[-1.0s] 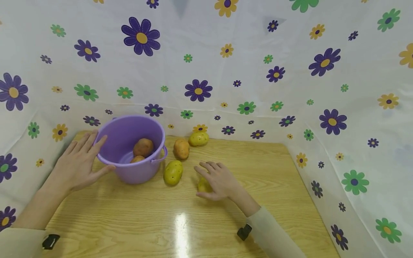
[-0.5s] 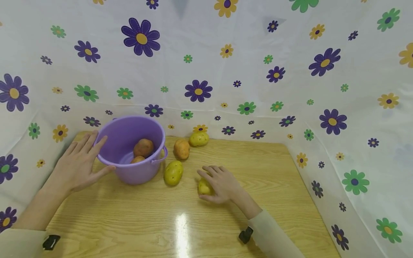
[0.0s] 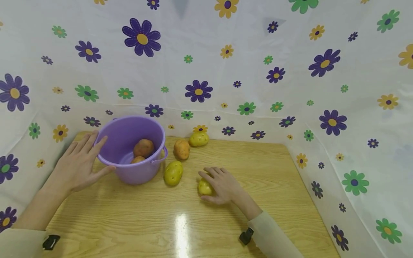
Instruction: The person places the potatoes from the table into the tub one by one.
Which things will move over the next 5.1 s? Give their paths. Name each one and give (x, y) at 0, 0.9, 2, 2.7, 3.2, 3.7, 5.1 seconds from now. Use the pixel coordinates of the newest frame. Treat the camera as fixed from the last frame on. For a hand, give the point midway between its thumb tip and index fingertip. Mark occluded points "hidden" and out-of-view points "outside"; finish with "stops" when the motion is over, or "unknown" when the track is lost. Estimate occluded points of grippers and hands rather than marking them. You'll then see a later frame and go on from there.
yellow potato: (205, 187) (205, 188) (204, 188) (202, 186) (200, 182) (197, 177) (189, 167)
right hand: (201, 183) (202, 185) (202, 186) (200, 184) (198, 180) (194, 175) (185, 165)

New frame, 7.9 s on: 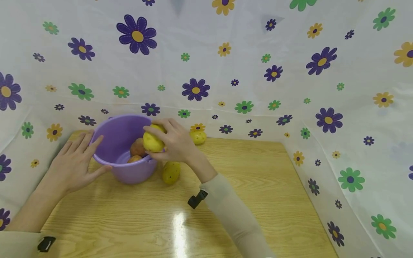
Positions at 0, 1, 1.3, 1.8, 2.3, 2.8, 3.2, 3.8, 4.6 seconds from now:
yellow potato: (154, 140) (141, 140) (138, 141) (136, 140) (135, 139) (135, 140) (136, 142) (142, 156) (142, 156)
right hand: (149, 140) (138, 143) (135, 144) (134, 142) (133, 142) (134, 142) (134, 141) (134, 137) (145, 138)

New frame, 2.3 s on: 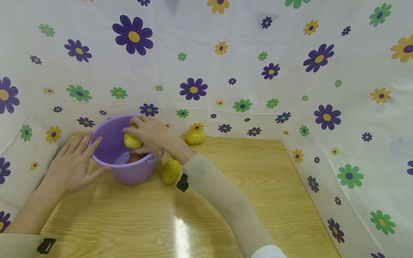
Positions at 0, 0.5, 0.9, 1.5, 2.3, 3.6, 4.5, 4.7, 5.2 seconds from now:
yellow potato: (134, 140) (134, 141) (135, 142) (140, 156) stops
right hand: (131, 142) (132, 143) (132, 142) (132, 138) (143, 139) (172, 139) (182, 141) (183, 142) (187, 141)

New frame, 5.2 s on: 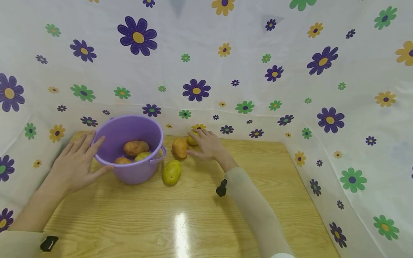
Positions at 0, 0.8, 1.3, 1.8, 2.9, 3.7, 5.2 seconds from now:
yellow potato: (194, 140) (194, 140) (194, 140) (194, 141) (197, 146) (198, 146) (200, 145)
right hand: (190, 142) (190, 141) (190, 141) (192, 143) (196, 146) (197, 146) (200, 144)

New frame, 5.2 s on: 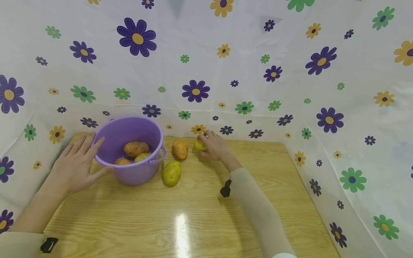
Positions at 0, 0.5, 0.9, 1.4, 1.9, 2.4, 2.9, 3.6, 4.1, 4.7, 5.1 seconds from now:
yellow potato: (199, 145) (198, 144) (197, 143) (195, 141) (191, 138) (184, 135) (176, 133) (159, 134) (149, 137) (139, 139) (137, 139)
right hand: (199, 145) (198, 144) (196, 143) (195, 140) (189, 138) (182, 135) (174, 134) (159, 135) (149, 138) (139, 141) (137, 141)

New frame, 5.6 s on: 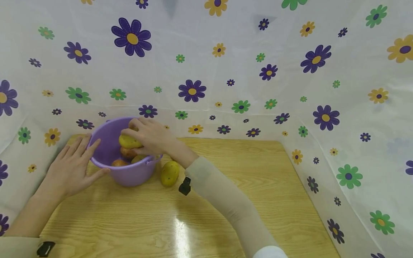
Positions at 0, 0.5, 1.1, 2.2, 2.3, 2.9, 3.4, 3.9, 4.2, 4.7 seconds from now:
yellow potato: (131, 140) (129, 142) (130, 142) (140, 145) stops
right hand: (129, 143) (128, 144) (130, 144) (132, 141) (132, 141) (139, 140) (148, 140) (160, 142) (165, 143) (173, 143)

